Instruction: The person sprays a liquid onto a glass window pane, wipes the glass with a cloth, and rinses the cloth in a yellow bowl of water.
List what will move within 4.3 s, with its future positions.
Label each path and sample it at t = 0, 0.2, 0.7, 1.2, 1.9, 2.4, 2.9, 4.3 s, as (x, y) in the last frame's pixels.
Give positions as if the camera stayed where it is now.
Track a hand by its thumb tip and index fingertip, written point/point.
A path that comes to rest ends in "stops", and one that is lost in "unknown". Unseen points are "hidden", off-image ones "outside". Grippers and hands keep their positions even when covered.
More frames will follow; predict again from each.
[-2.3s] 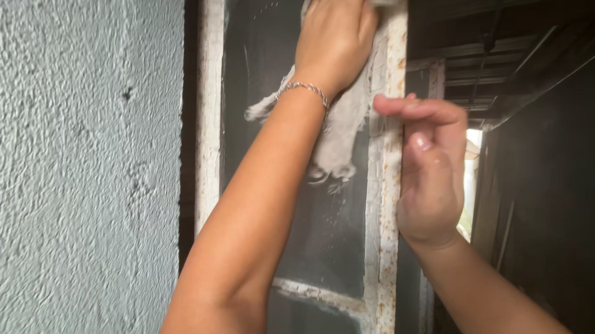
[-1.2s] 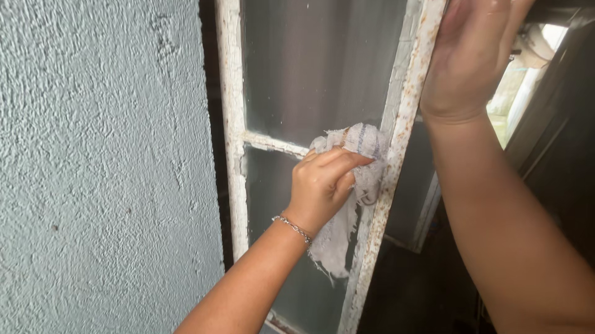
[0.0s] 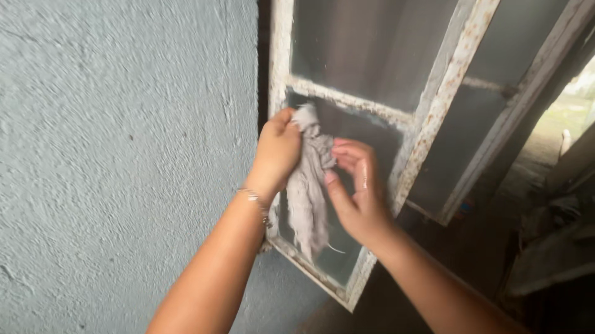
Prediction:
gray cloth: (309, 167) (305, 193) (340, 186) (312, 124) (320, 116) (330, 28) outside outside
hinged metal-framed glass window panel: (351, 102) (351, 102) (351, 102) (351, 102) (351, 102) (351, 102) (351, 102) (259, 86)
left hand: (297, 123)/(308, 115) (295, 149)/(302, 140) (310, 192)/(323, 178) (290, 175)/(294, 148) (277, 163)/(283, 149) (293, 135)/(299, 116) (323, 103)/(321, 67) (307, 70)/outside
right hand: (329, 176)/(336, 149) (314, 217)/(321, 182) (360, 175)/(354, 164) (327, 126)/(321, 110) (303, 147)/(303, 117) (329, 39)/(337, 23) outside outside

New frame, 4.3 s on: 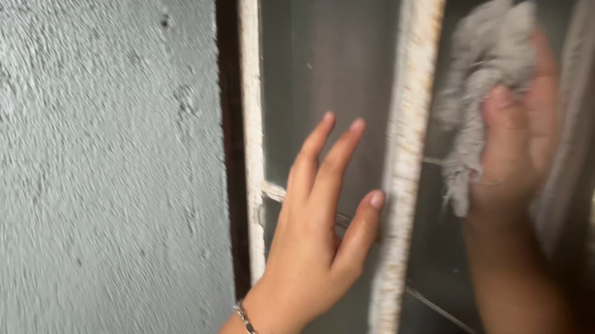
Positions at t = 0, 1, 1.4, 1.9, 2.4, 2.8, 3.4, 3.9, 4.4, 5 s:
gray cloth: (485, 74) outside outside hidden (18, 37) outside outside (181, 232) (206, 329) outside
hinged metal-framed glass window panel: (325, 215) (409, 321) outside outside outside outside (184, 333) (174, 323) (160, 273) (193, 228)
right hand: (496, 100)/(513, 44) (128, 27)/outside unknown

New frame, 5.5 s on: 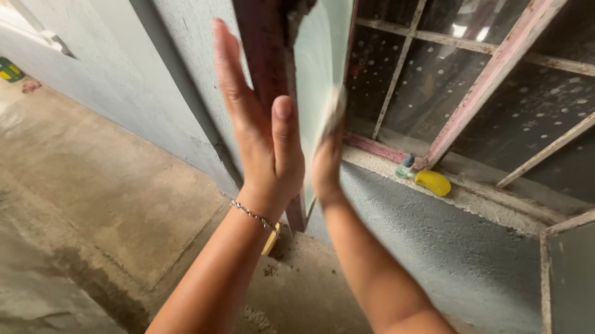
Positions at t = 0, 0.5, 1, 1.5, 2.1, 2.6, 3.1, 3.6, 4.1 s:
gray cloth: (336, 109) (352, 26) (349, 47) (346, 84) (343, 152) (335, 138) (321, 130) (339, 212) (199, 244)
hinged metal-framed glass window panel: (307, 19) (302, 21) (308, 17) (310, 14) (311, 53) (306, 61) (303, 50) (302, 95) (302, 95)
left hand: (284, 101)/(223, 50) (342, 148)/(297, 89) (346, 135)/(304, 75) (348, 132)/(300, 72) (345, 144)/(291, 73) (343, 139)/(292, 73) (328, 157)/(275, 92) (242, 215)/(223, 176) (125, 230)/(142, 218)
right hand: (332, 117)/(339, 90) (350, 34)/(363, 0) (344, 61)/(343, 37) (347, 79)/(345, 59) (335, 156)/(325, 128) (327, 152)/(327, 114) (336, 153)/(330, 105) (377, 183)/(328, 176) (202, 220)/(186, 229)

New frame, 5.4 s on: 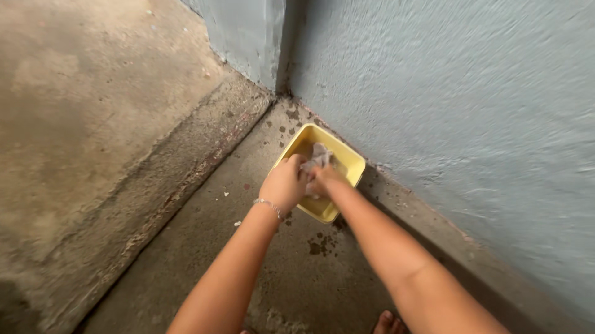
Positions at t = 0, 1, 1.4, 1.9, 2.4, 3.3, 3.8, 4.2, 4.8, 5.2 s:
gray cloth: (316, 167) (317, 174) (312, 177) (319, 173) (326, 169) (327, 182) hidden hidden hidden (321, 164)
left hand: (304, 171)/(303, 161) (322, 182)/(312, 175) (310, 170)/(302, 151) (314, 190)/(314, 164) (333, 178)/(327, 164) (331, 173)/(334, 168) (358, 226)/(358, 221) (357, 220)/(355, 212) (350, 201)/(349, 196) (322, 204)/(322, 202)
right hand: (315, 187)/(310, 177) (328, 181)/(322, 164) (323, 177)/(318, 175) (329, 171)/(322, 166) (353, 164)/(328, 159) (324, 154)/(312, 158) (303, 181)/(298, 191) (305, 171)/(302, 178) (296, 163)/(294, 169) (313, 123)/(307, 112)

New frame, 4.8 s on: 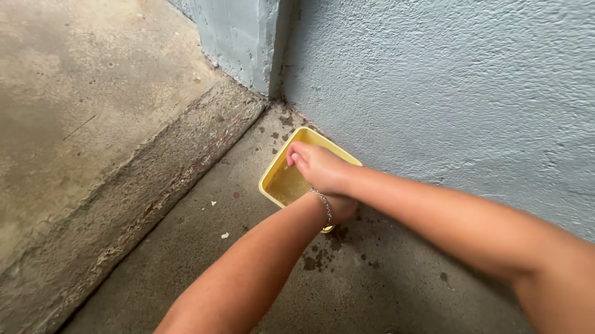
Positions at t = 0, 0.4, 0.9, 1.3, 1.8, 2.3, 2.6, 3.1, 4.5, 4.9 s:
left hand: (350, 205)/(349, 200) (323, 203)/(322, 202) unknown
right hand: (295, 158)/(293, 165) (315, 114)/(309, 104) unknown

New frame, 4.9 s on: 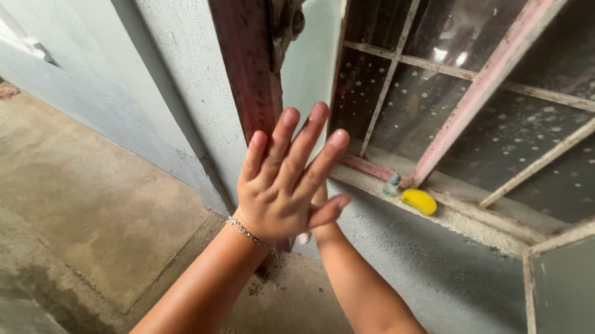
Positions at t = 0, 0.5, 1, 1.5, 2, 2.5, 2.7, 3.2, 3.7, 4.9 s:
gray cloth: (305, 236) (337, 84) (322, 63) (322, 152) (340, 168) (361, 188) (363, 207) (339, 100) (312, 170) (297, 157)
hinged metal-framed glass window panel: (302, 14) (301, 45) (289, 72) (298, 70) (292, 78) (299, 65) (299, 65) (299, 65) (297, 19) (283, 15)
left hand: (345, 194)/(340, 128) (344, 208)/(346, 138) (343, 216)/(352, 151) (338, 208)/(341, 144) (329, 206)/(334, 142) (356, 210)/(341, 149) (354, 193)/(366, 176) (304, 165)/(294, 141) (290, 165)/(258, 105) (288, 186)/(259, 122)
right hand: (311, 164)/(307, 129) (320, 163)/(311, 133) (305, 158)/(306, 121) (314, 156)/(312, 123) (297, 185)/(302, 155) (376, 234)/(354, 173) (367, 188)/(357, 193) (376, 104)/(333, 80) (324, 169)/(299, 140) (294, 192)/(287, 145)

